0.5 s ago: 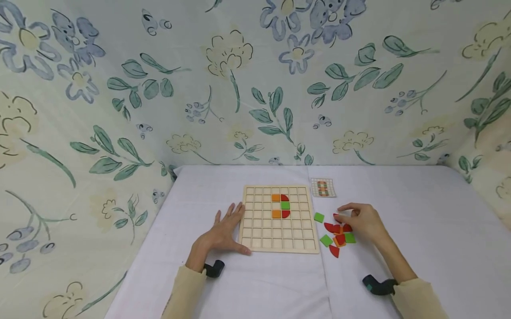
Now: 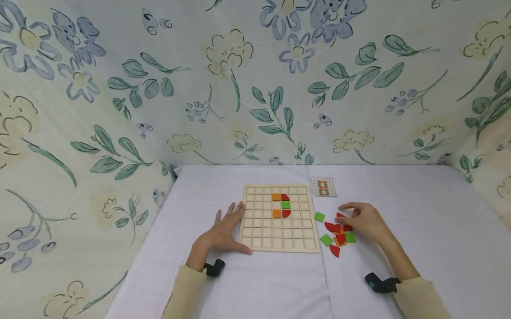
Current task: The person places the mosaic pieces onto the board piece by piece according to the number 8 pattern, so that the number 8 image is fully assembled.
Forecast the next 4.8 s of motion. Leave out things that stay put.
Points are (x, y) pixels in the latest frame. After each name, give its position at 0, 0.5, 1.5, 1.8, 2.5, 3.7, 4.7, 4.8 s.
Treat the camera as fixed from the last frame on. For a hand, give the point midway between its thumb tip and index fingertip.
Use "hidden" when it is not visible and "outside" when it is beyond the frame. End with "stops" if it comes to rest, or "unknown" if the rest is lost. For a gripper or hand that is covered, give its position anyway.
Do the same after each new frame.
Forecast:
red quarter-circle tile: (340, 216) (340, 216) (320, 203) (296, 196) (270, 196) stops
right hand: (343, 216) (344, 217) (329, 204) (303, 198) (276, 197) (274, 197) (327, 213) (328, 215)

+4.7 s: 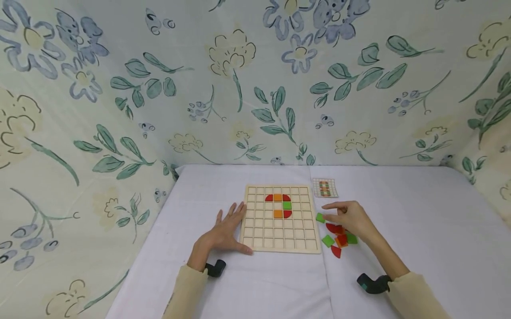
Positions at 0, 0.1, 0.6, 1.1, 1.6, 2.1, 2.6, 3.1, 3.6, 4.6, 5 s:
green square tile: (320, 217) (320, 217) (320, 218) (324, 217) (317, 211) (286, 205) (271, 205) stops
right hand: (328, 213) (329, 216) (329, 220) (333, 220) (325, 214) (292, 207) (278, 206) (276, 206) (275, 205) (341, 224) (341, 228)

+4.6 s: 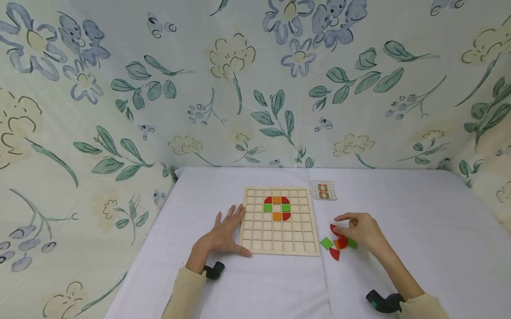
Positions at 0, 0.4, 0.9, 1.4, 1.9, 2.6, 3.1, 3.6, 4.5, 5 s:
red quarter-circle tile: (334, 229) (334, 228) (333, 228) (333, 228) (332, 228) (324, 227) (323, 222) (286, 215) (270, 215) (268, 215)
right hand: (340, 226) (340, 231) (337, 229) (341, 231) (338, 231) (332, 231) (329, 225) (291, 219) (274, 218) (272, 218)

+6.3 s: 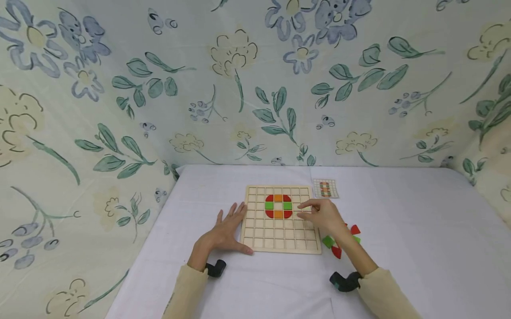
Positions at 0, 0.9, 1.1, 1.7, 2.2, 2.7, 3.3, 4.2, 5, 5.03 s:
red quarter-circle tile: hidden (341, 223) (339, 224) (334, 220) (326, 217) (294, 221) (289, 223) stops
right hand: (303, 212) (349, 226) (346, 226) (341, 222) (332, 220) (298, 225) (294, 226) (329, 222) (350, 234) (350, 233)

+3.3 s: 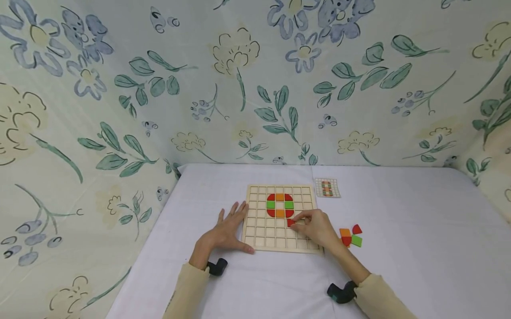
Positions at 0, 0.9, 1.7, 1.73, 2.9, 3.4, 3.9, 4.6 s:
orange square tile: (345, 232) hidden (344, 232) (344, 232) (341, 226) (339, 227) (341, 222) (285, 222)
right hand: (295, 226) (330, 222) (352, 233) (351, 233) (350, 229) (347, 230) (349, 225) (291, 224)

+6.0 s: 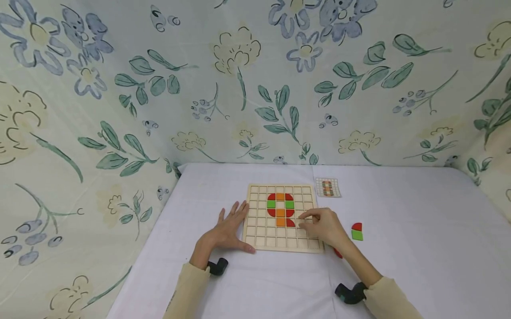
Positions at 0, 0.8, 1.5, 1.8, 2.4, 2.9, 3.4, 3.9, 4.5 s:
red quarter-circle tile: hidden (339, 235) (338, 231) (337, 229) (337, 226) (307, 220) (275, 223) stops
right hand: (304, 223) (343, 239) (342, 234) (342, 231) (346, 229) (315, 222) (281, 224) (277, 223) (277, 223)

